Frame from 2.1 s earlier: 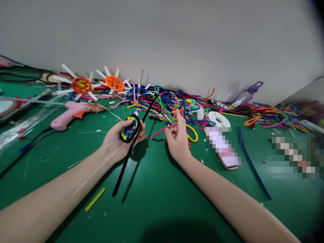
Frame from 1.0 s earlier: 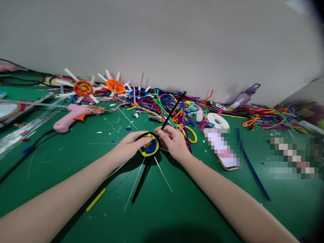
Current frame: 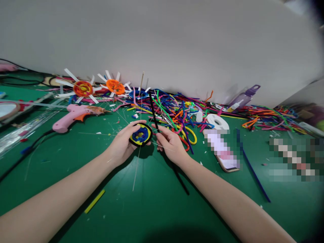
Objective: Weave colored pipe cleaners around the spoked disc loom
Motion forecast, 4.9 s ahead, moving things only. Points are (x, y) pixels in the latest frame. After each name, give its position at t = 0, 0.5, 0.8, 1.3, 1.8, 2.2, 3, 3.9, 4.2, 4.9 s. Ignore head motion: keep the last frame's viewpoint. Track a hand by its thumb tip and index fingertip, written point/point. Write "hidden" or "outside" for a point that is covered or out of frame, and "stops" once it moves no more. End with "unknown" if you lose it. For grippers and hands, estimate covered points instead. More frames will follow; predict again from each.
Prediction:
blue and yellow spoked disc loom: (140, 135) (143, 139) (145, 141) (146, 142) (147, 140) (147, 139) (150, 134) (148, 137) (148, 137) (150, 138)
left hand: (141, 126)/(146, 123) (147, 131)/(147, 128) (148, 130)/(147, 129) (150, 132)/(151, 131) (151, 133)/(150, 130) (150, 133)/(152, 129) (143, 127)/(153, 124) (144, 128)/(149, 125) stops
right hand: (156, 134)/(150, 126) (156, 136)/(148, 127) (157, 137)/(149, 127) (159, 138)/(149, 131) (157, 140)/(149, 133) (155, 135)/(157, 140) (160, 131)/(161, 139) (156, 135)/(157, 142) (157, 134)/(158, 141) (158, 131)/(159, 137)

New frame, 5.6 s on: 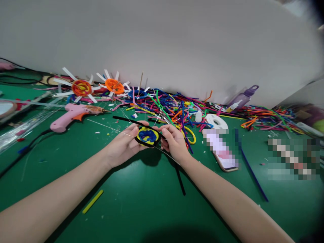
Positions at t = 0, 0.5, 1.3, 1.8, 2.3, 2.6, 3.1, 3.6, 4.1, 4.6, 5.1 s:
blue and yellow spoked disc loom: (148, 136) (146, 134) (150, 145) (150, 141) (141, 127) (139, 125) (144, 129) (146, 131) (149, 131) (153, 131) (157, 136)
black pipe cleaner: (159, 134) (160, 133) (164, 137) (162, 136) (153, 121) (151, 121) (154, 132) (157, 131) (159, 127) (158, 121) (159, 124)
left hand: (141, 127)/(147, 125) (137, 124)/(145, 123) (144, 137)/(156, 132) (144, 132)/(153, 131) (132, 117)/(139, 116) (130, 115)/(136, 118) (138, 121)/(139, 121) (142, 125)/(141, 122) (142, 127)/(147, 121) (126, 114)/(141, 124) (144, 126)/(145, 132)
right hand: (162, 127)/(160, 132) (165, 124)/(164, 127) (178, 126)/(178, 124) (176, 126)/(177, 123) (170, 121)/(165, 120) (162, 126)/(160, 124) (152, 140)/(155, 141) (155, 132)/(154, 145) (157, 130)/(161, 143) (160, 129)/(167, 142) (165, 131)/(173, 142)

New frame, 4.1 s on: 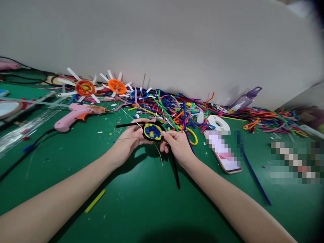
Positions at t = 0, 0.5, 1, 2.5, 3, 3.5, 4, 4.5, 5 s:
blue and yellow spoked disc loom: (152, 132) (156, 132) (160, 137) (148, 144) (145, 137) (150, 145) (148, 140) (142, 132) (138, 130)
black pipe cleaner: (162, 128) (161, 122) (163, 125) (152, 131) (148, 124) (151, 133) (149, 128) (141, 119) (138, 117)
left hand: (146, 128)/(150, 122) (129, 114)/(144, 125) (147, 127)/(148, 133) (154, 143)/(155, 138) (152, 138)/(151, 135) (154, 145)/(157, 142) (154, 139)/(156, 137) (144, 125)/(147, 133) (141, 124)/(145, 129)
right hand: (159, 131)/(163, 144) (163, 130)/(169, 143) (168, 132)/(176, 144) (159, 139)/(162, 147) (172, 133)/(166, 131) (178, 145)/(169, 148) (183, 146)/(174, 147) (164, 143)/(158, 144) (154, 143)/(155, 141)

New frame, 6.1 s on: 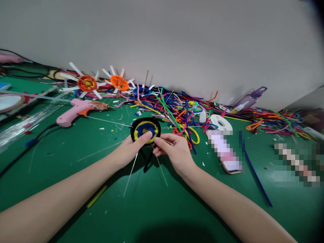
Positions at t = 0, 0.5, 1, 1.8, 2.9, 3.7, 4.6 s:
blue and yellow spoked disc loom: (146, 132) (156, 125) (157, 128) (155, 126) (149, 121) (155, 130) (148, 121)
black pipe cleaner: (147, 119) (156, 113) (157, 115) (155, 114) (143, 110) (153, 116) (144, 109)
left hand: (150, 131)/(155, 134) (145, 128)/(151, 117) (145, 124)/(153, 125) (149, 124)/(153, 130) (145, 121)/(148, 123) (153, 130)/(154, 133) (145, 124)/(146, 124)
right hand: (153, 139)/(155, 140) (163, 130)/(165, 135) (163, 131)/(168, 138) (166, 127)/(166, 132) (167, 131)/(165, 130) (202, 111)/(197, 113) (179, 124)/(175, 123)

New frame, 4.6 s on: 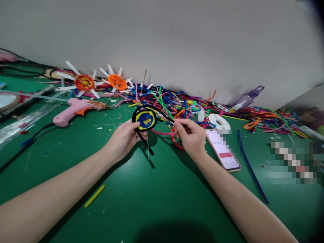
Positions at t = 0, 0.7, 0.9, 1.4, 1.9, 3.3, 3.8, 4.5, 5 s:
blue and yellow spoked disc loom: (146, 120) (148, 124) (150, 128) (150, 126) (142, 120) (146, 120) (148, 120) (156, 122) (153, 123)
black pipe cleaner: (142, 108) (143, 110) (145, 112) (145, 111) (140, 107) (144, 108) (147, 108) (156, 109) (153, 110)
left hand: (143, 123)/(143, 123) (146, 125)/(146, 126) (148, 127)/(149, 129) (149, 126)/(148, 128) (142, 121)/(141, 123) (144, 122)/(147, 118) (146, 124)/(149, 119) (153, 135)/(153, 119) (154, 137)/(154, 120)
right hand: (177, 123)/(173, 122) (169, 132)/(165, 135) (170, 137)/(166, 141) (170, 140)/(165, 146) (152, 145)/(146, 141) (144, 135)/(149, 137) (145, 130)/(149, 136) (155, 131)/(159, 135) (155, 133)/(159, 138)

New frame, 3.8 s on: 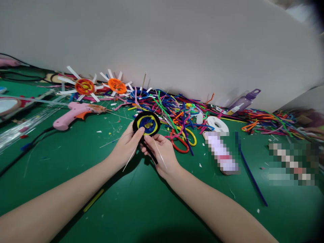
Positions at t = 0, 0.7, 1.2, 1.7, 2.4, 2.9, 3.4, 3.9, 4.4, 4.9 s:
blue and yellow spoked disc loom: (147, 124) (155, 126) (152, 127) (151, 127) (145, 127) (142, 127) (142, 127) (147, 127) (147, 127) (145, 130)
black pipe cleaner: (146, 112) (154, 114) (152, 115) (150, 115) (144, 114) (142, 115) (142, 114) (147, 116) (147, 115) (145, 118)
left hand: (146, 128)/(148, 123) (152, 139)/(152, 123) (152, 141)/(153, 124) (154, 140)/(151, 128) (153, 140)/(148, 126) (151, 139)/(146, 124) (152, 141)/(151, 130) (145, 134)/(148, 122) (137, 120)/(148, 119) (137, 119)/(151, 120)
right hand: (144, 134)/(148, 139) (154, 135)/(158, 139) (154, 137)/(158, 141) (154, 137)/(155, 144) (155, 138)/(157, 139) (158, 136)/(157, 135) (155, 137)/(155, 138) (161, 132)/(162, 135) (160, 134)/(162, 136) (159, 135)/(161, 137)

